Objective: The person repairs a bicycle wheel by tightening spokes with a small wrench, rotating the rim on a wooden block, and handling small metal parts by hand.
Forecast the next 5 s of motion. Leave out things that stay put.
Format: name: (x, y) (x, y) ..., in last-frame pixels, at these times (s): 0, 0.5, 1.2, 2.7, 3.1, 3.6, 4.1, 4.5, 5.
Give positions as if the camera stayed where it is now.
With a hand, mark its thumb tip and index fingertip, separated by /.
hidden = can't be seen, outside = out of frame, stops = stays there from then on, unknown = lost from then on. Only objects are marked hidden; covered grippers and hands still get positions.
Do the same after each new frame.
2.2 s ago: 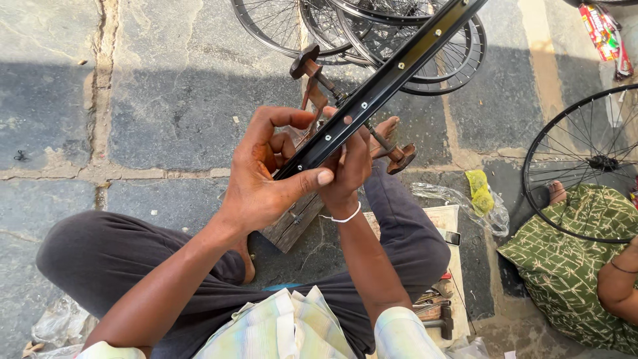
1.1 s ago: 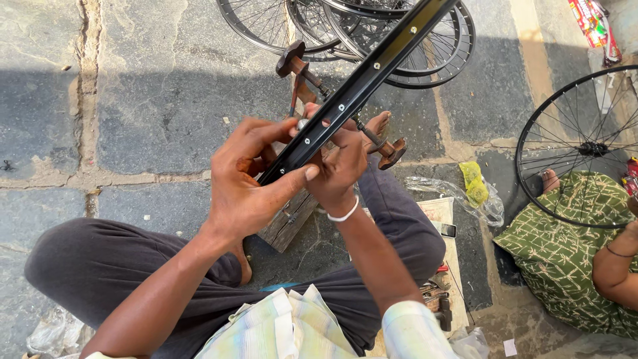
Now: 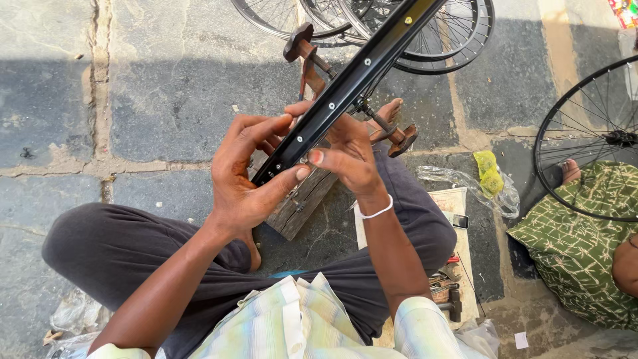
small round metal spoke wrench: (305, 157) hidden hidden hidden (324, 145) (354, 127) (326, 122) (302, 117) (304, 112)
left hand: (304, 168)/(286, 118) (289, 199)/(278, 147) (311, 168)/(303, 123) (303, 170)/(290, 127) (303, 175)/(289, 117) (300, 181)/(276, 104) (313, 167)/(300, 119) (313, 167)/(295, 112) (314, 167)/(299, 125)
right hand: (315, 156)/(303, 115) (287, 178)/(272, 129) (298, 139)/(294, 80) (297, 129)/(284, 111) (300, 132)/(305, 110) (336, 153)/(356, 135) (306, 147)/(306, 107) (314, 143)/(317, 119) (308, 140)/(316, 119)

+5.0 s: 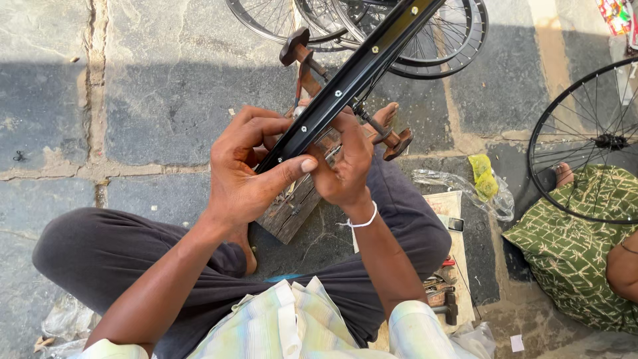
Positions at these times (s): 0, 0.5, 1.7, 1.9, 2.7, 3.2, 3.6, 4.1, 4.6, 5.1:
black bicycle wheel: (349, 82) (344, 77) (349, 91) (354, 93) (353, 87) (361, 86) (355, 88) stops
left hand: (311, 165)/(296, 125) (310, 164)/(292, 111) (311, 169)/(294, 118) (309, 172)/(295, 118) (315, 168)/(312, 105) (321, 165)/(298, 118) (323, 168)/(299, 114) (316, 169)/(301, 122) (311, 173)/(297, 131) (312, 160)/(303, 102)
right hand: (304, 139)/(312, 118) (302, 145)/(305, 98) (314, 129)/(309, 101) (319, 142)/(317, 110) (311, 150)/(323, 127) (303, 128)/(301, 85) (323, 122)/(336, 103) (311, 143)/(302, 110) (302, 146)/(304, 119) (299, 158)/(324, 124)

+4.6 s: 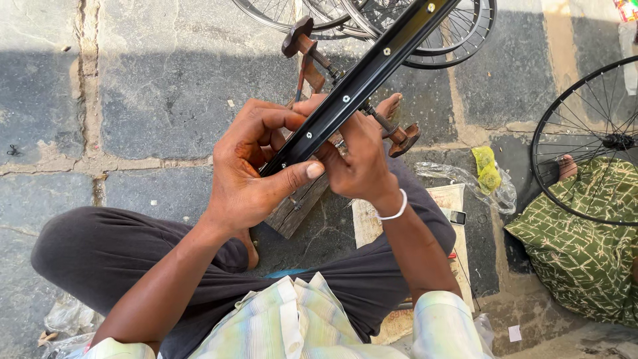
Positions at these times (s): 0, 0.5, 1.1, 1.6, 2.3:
black bicycle wheel: (359, 82) (360, 81) (374, 88) (291, 133) (265, 156)
small round metal spoke wrench: hidden hidden (363, 139) (320, 192) hidden
left hand: (320, 169)/(306, 124) (321, 156)/(313, 93) (279, 110)/(325, 87) (155, 158)/(189, 161) (199, 174)/(211, 184)
right hand: (310, 139)/(312, 111) (307, 153)/(334, 117) (365, 151)/(364, 146) (319, 193)/(315, 197) (277, 175)/(296, 195)

